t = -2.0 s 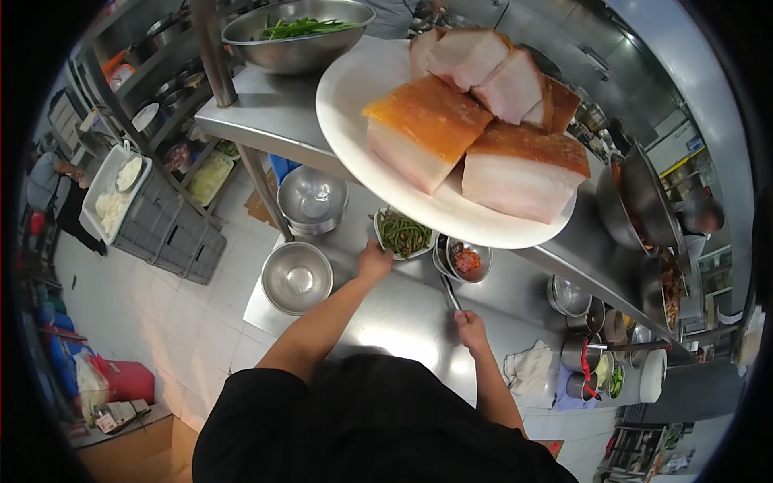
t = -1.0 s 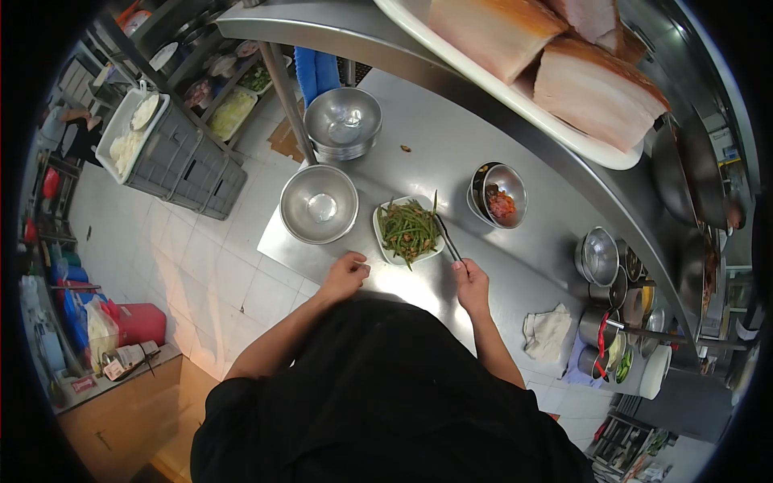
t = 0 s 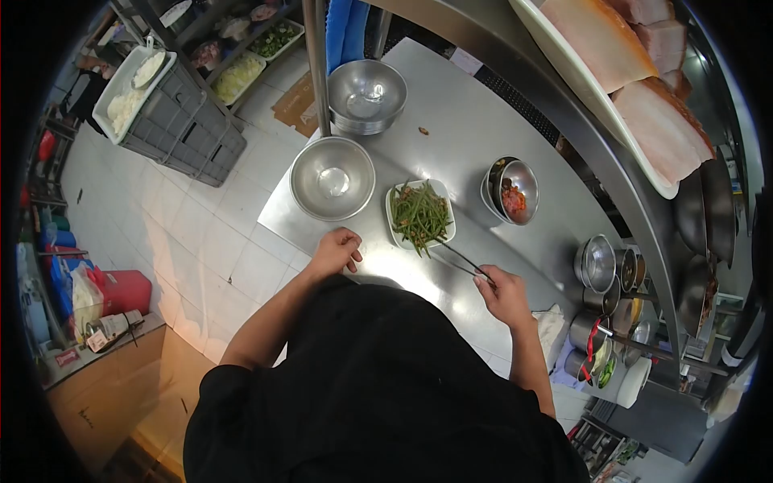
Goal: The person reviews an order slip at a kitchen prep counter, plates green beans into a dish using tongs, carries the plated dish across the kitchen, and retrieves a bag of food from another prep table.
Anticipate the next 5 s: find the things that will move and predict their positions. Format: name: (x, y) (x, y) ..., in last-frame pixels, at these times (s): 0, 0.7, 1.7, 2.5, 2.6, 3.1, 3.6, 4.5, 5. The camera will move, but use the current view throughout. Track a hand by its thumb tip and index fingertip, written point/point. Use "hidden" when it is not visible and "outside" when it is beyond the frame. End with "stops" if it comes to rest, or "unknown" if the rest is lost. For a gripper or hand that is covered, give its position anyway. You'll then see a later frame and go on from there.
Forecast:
metal tongs: (463, 258) (460, 233) (468, 245) (444, 201) (454, 205) (446, 223) (420, 214) (444, 206) (437, 204)
right hand: (477, 277)/(481, 269) (476, 248)/(478, 248) (492, 258)/(497, 263) (463, 220)/(461, 230) (474, 229)/(468, 241) (460, 234)/(462, 241) (437, 227)/(437, 237) (456, 214)/(461, 220) (450, 215)/(458, 220)

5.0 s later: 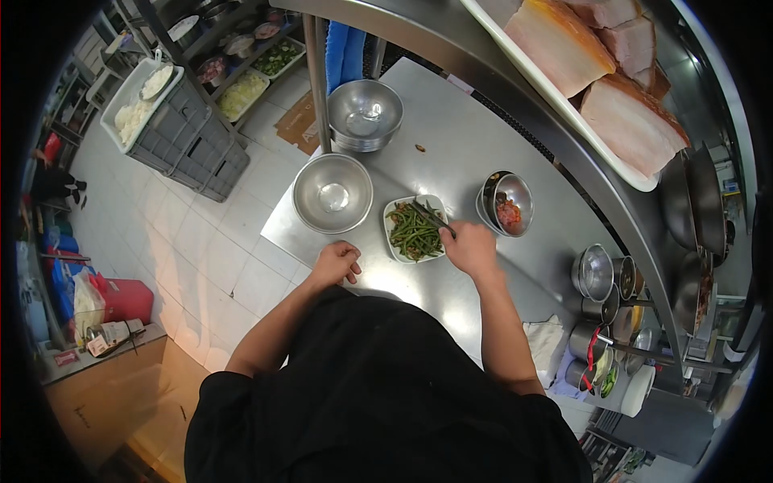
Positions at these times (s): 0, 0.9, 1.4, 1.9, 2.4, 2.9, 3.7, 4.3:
white square dish of green beans: (415, 229) (415, 229) (415, 229) (415, 229) (418, 229) (427, 233) (263, 303) (124, 304)
metal tongs: (432, 217) (442, 259) (464, 218) (437, 161) (464, 248) (604, 350) hidden hidden
left hand: (357, 251)/(359, 253) (358, 250)/(359, 252) (358, 250)/(359, 252) (356, 250)/(358, 251) (400, 257)/(391, 247) (398, 250)/(395, 240) (255, 321)/(255, 305) (143, 322)/(141, 317)
right hand: (445, 227)/(453, 232) (453, 271)/(458, 280) (476, 237)/(483, 245) (447, 171)/(455, 178) (472, 266)/(474, 269) (607, 356)/(603, 360) (323, 284)/(323, 279) (242, 259)/(253, 259)

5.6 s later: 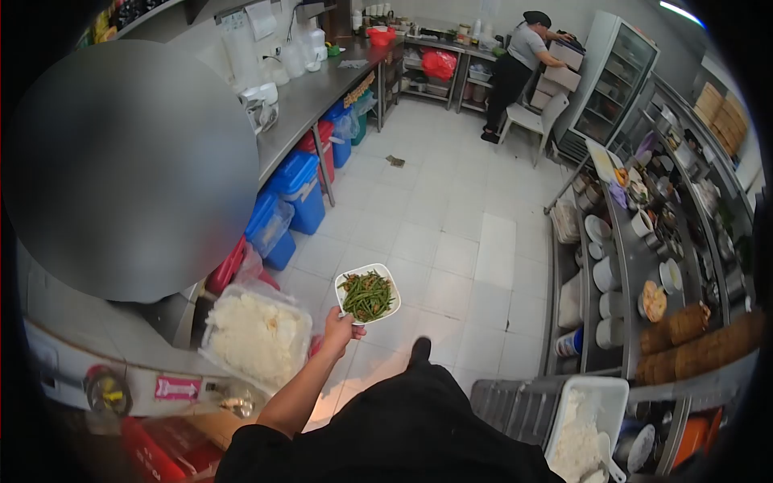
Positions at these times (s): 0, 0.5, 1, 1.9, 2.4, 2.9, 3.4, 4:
white square dish of green beans: (367, 295) (333, 168) (301, 103) hidden hidden hidden hidden hidden
left hand: (350, 313)/(350, 307) (322, 185)/(323, 184) (298, 112)/(300, 113) (439, 291)/(438, 285) (447, 363)/(455, 354) outside outside unknown
right hand: (471, 429)/(471, 430) (463, 240)/(463, 246) (443, 241)/(443, 247) (387, 351)/(386, 356) outside (285, 479)/(285, 472) outside unknown

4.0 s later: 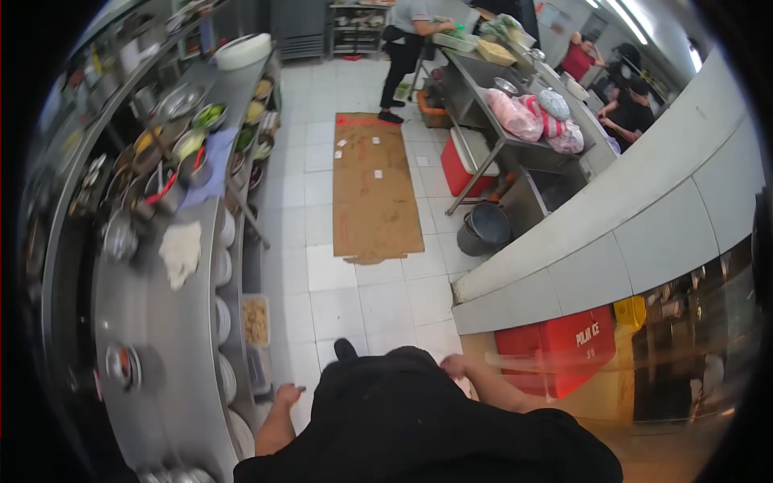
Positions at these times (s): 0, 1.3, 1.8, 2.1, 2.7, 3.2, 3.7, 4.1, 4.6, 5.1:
left hand: (304, 388)/(295, 382) (286, 154)/(285, 158) (307, 71)/(302, 77) (300, 90)/(298, 90) (311, 45)/(308, 48) outside outside outside outside (338, 4)/(338, 6)
right hand: (439, 367)/(442, 371) (372, 104)/(374, 110) (391, 106)/(394, 110) (374, 63)/(377, 67) (371, 55)/(371, 57) (369, 50)/(370, 53) (368, 31)/(369, 33) (371, 24)/(370, 26) (363, 12)/(363, 14) outside

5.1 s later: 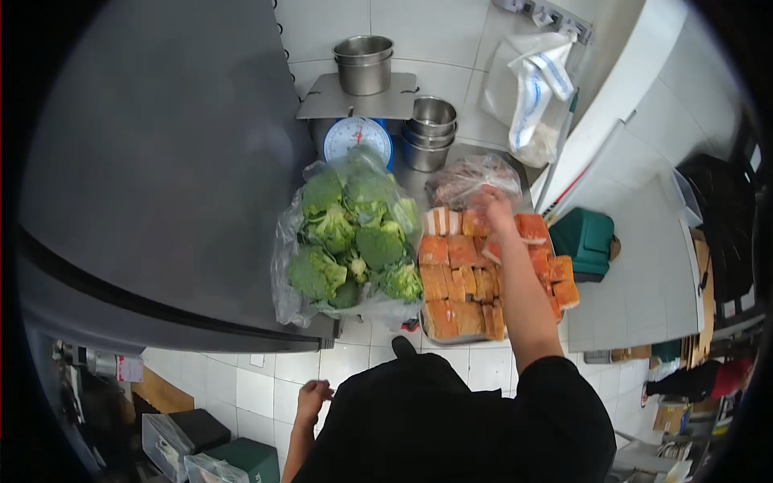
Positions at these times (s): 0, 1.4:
clear plastic bag of meat: (473, 182) (267, 466)
left hand: (325, 379)/(328, 381) outside
right hand: (482, 194)/(483, 185) outside

